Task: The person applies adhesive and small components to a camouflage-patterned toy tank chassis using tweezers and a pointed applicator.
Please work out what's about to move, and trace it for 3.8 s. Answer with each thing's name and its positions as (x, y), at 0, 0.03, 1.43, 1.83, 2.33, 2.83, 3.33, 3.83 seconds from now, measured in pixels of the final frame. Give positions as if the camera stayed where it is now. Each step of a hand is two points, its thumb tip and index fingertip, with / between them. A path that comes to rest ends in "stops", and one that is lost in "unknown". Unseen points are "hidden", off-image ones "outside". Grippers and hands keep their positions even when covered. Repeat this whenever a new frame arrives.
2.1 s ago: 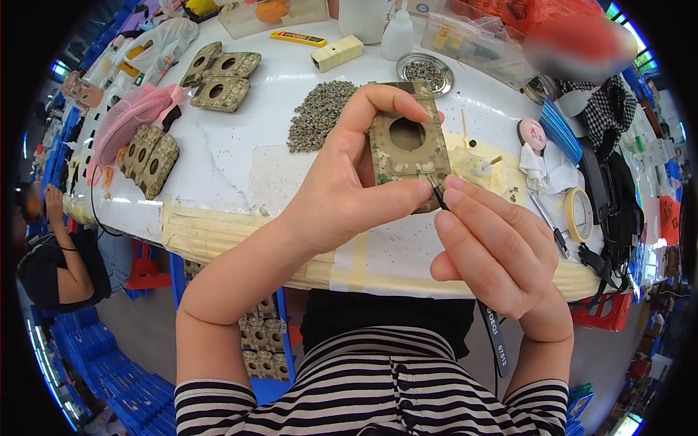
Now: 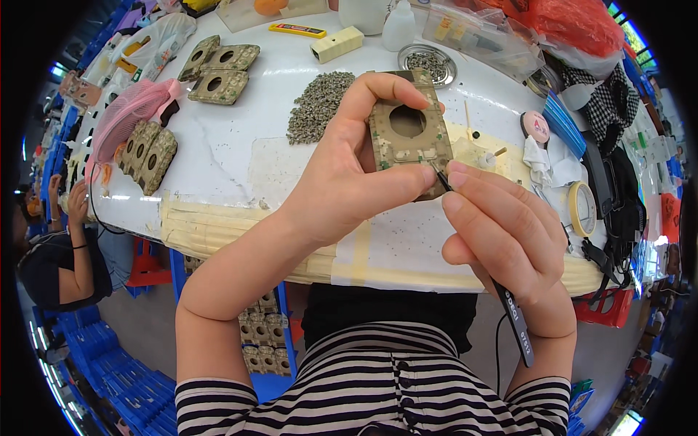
black tweezers: (493, 267) (493, 267) (499, 265) (501, 263) (568, 217) (576, 217) hidden hidden
left hand: (425, 173)/(419, 98) (425, 172)/(418, 97) (424, 171)/(419, 95) (426, 171)/(419, 98) (388, 109)/(423, 99) (381, 103)/(419, 100) (382, 104)/(418, 102) (388, 108)/(421, 105)
right hand: (431, 235)/(456, 204) (431, 235)/(456, 204) (433, 239)/(457, 200) (436, 235)/(459, 196) (555, 237)/(540, 164) (595, 239)/(561, 181) outside outside

